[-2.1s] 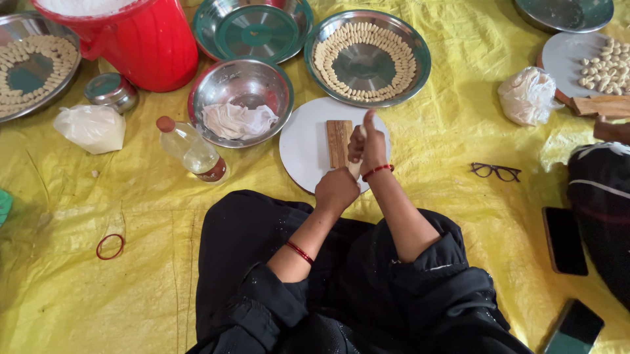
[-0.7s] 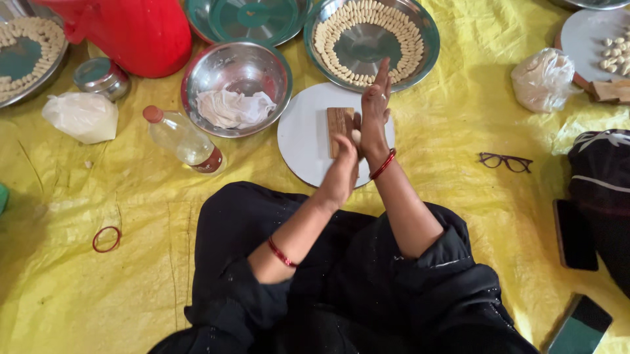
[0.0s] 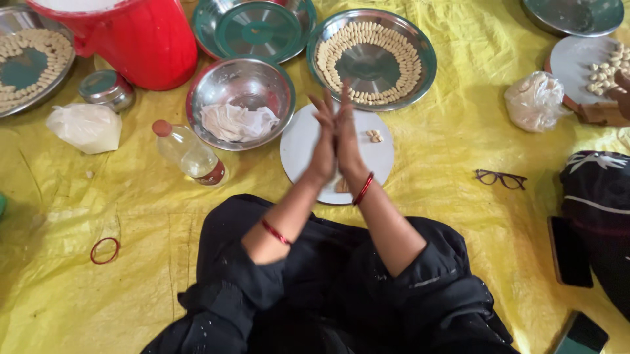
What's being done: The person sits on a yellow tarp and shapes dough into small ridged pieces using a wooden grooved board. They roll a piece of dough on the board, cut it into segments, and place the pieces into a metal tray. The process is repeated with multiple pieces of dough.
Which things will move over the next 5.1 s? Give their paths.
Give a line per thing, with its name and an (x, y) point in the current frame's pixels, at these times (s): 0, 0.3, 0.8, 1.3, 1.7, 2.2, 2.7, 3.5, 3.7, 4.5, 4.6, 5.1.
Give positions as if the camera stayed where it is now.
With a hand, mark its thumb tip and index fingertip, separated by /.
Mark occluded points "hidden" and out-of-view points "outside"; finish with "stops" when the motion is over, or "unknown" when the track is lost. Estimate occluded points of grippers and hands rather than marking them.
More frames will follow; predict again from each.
large roll of pale dough: (354, 142) (354, 139) (323, 152) (334, 163) (347, 122) (297, 130) (312, 144) (312, 153) (309, 157) (284, 145) (280, 146) (285, 155)
left hand: (320, 117)/(334, 96) (341, 152)/(343, 125) (263, 89)/(277, 75) (310, 101)/(328, 78) (327, 119)/(338, 92) (268, 106)/(263, 81) (326, 114)/(335, 130) (325, 133)/(324, 140) (328, 143)/(321, 144) (308, 123)/(308, 132) (313, 122)/(314, 131) (338, 145)/(347, 136)
right hand: (361, 108)/(347, 83) (374, 97)/(357, 83) (293, 156)/(303, 107) (338, 104)/(339, 75) (365, 93)/(348, 75) (296, 142)/(296, 121) (335, 115)/(337, 101) (323, 136)/(323, 132) (330, 136)/(322, 132) (379, 137)/(381, 145) (388, 141)/(389, 142) (396, 134)/(390, 131)

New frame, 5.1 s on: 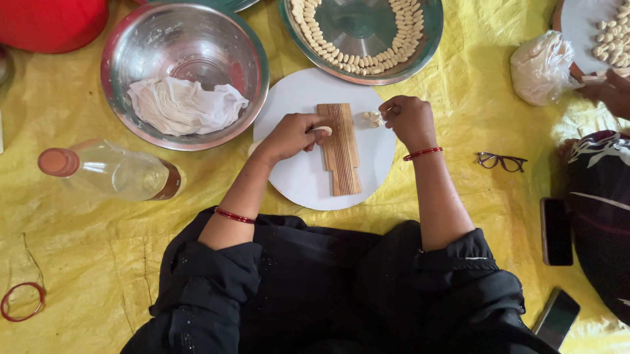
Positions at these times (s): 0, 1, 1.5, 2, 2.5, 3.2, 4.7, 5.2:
large roll of pale dough: (256, 148) (282, 155) (283, 147) hidden hidden (286, 159) hidden (285, 155)
left hand: (326, 134)/(333, 119) (324, 126)/(322, 139) (313, 104)/(306, 122) (325, 116)/(326, 123) (324, 118)/(313, 87) (321, 131)/(323, 100) (313, 112)/(313, 129) (319, 126)/(319, 97)
right hand: (389, 113)/(382, 110) (332, 125)/(320, 120) (361, 103)/(360, 116) (382, 118)/(392, 119) (449, 65)/(365, 51) (319, 140)/(314, 125) (380, 109)/(376, 118) (353, 118)/(351, 109)

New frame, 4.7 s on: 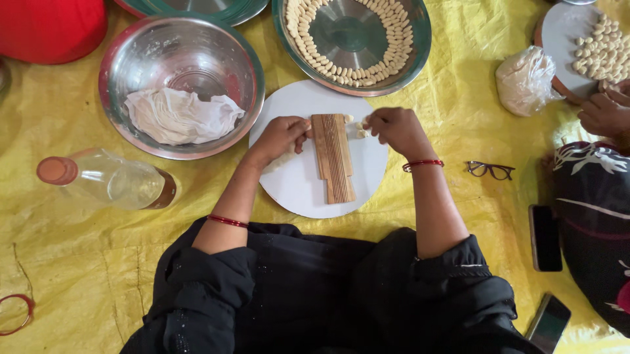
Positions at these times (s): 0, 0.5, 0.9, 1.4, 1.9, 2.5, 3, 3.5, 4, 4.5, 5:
left hand: (308, 121)/(308, 138) (314, 134)/(314, 107) (318, 137)/(321, 142) (319, 147)/(318, 156) (305, 132)/(315, 121) (314, 144)/(321, 125) (315, 138)/(309, 154) (313, 138)/(310, 150) (309, 160)/(307, 110) (312, 160)/(308, 108) (311, 145)/(307, 154)
right hand: (374, 118)/(369, 127) (347, 127)/(346, 118) (325, 140)/(320, 137) (327, 141)/(329, 150) (366, 116)/(364, 112) (314, 144)/(311, 140) (321, 140)/(320, 138) (368, 121)/(369, 121) (373, 117)/(379, 118) (316, 150)/(302, 141) (323, 141)/(323, 135)

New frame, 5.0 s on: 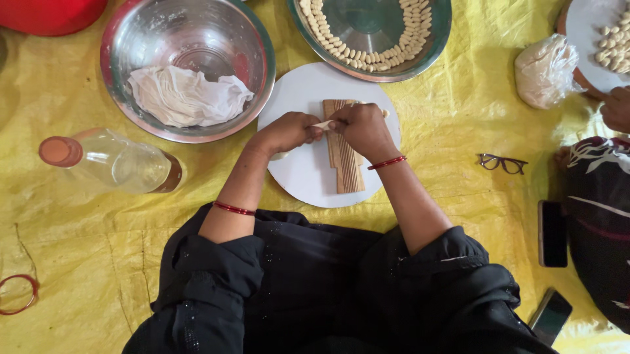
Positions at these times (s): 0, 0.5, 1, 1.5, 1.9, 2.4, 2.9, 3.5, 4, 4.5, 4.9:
large roll of pale dough: (280, 154) (289, 148) (286, 154) (293, 143) (299, 136) (285, 154) (280, 152) (278, 157) (292, 138) (277, 151) (279, 152)
left hand: (318, 131)/(314, 140) (323, 133)/(324, 112) (324, 118)/(323, 130) (322, 122)/(321, 127) (319, 115)/(323, 122) (314, 122)/(317, 84) (321, 120)/(317, 135) (319, 130)/(310, 134) (304, 126)/(306, 131) (301, 122)/(311, 96) (312, 123)/(316, 86)
right hand: (331, 127)/(332, 120) (329, 124)/(326, 114) (330, 123)/(323, 111) (327, 124)/(334, 124) (394, 111)/(393, 120) (345, 125)/(340, 108) (328, 120)/(326, 117) (323, 132)/(326, 130) (386, 105)/(383, 112) (352, 117)/(354, 112) (316, 134)/(308, 116)

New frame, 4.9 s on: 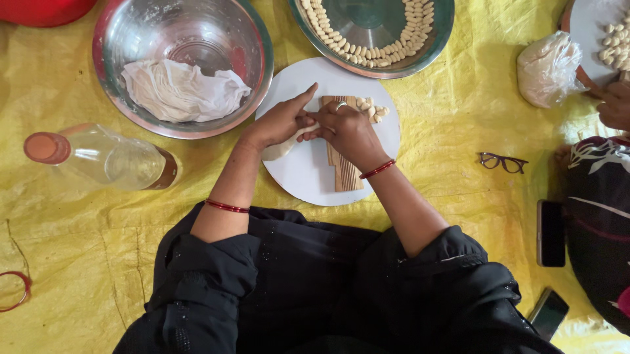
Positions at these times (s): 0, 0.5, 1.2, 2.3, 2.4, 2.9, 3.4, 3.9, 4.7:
left hand: (313, 119)/(317, 81) (325, 115)/(316, 129) (323, 124)/(313, 133) (348, 215)/(400, 184) (353, 329)/(448, 266) (295, 247)/(359, 202) (278, 196)/(339, 206) (251, 185)/(327, 163) (330, 181)/(324, 127)
right hand: (317, 130)/(309, 112) (324, 113)/(325, 107) (326, 127)/(322, 127) (325, 285)/(363, 199) outside/(324, 271) outside outside/(255, 312) (318, 251)/(314, 232) (350, 143)/(356, 132)

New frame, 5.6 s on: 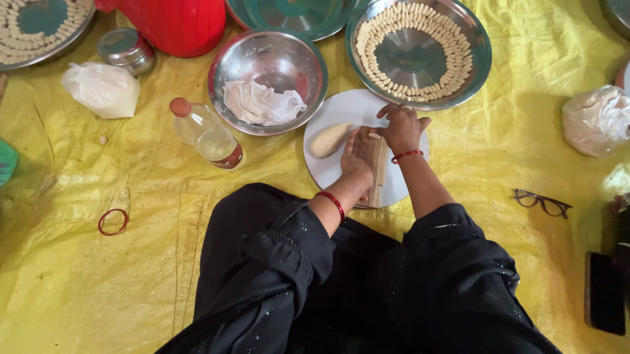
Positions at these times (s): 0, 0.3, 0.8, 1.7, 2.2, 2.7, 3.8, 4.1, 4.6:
small ridged dough piece: (374, 136) (375, 133) (376, 118) stops
left hand: (345, 187)/(364, 140) (357, 203)/(367, 144) (358, 200)/(364, 140) (344, 142)/(335, 131) (360, 128)/(397, 122) (329, 99)/(375, 90) (373, 133)/(412, 117) (379, 131)/(422, 135) (371, 126)/(414, 131)
right hand: (373, 133)/(381, 118) (373, 133)/(381, 118) (416, 138)/(418, 126) (383, 137)/(383, 129) (341, 143)/(360, 94) (331, 173)/(337, 114) (328, 168)/(340, 108) (344, 152)/(362, 98) (338, 168)/(344, 110)

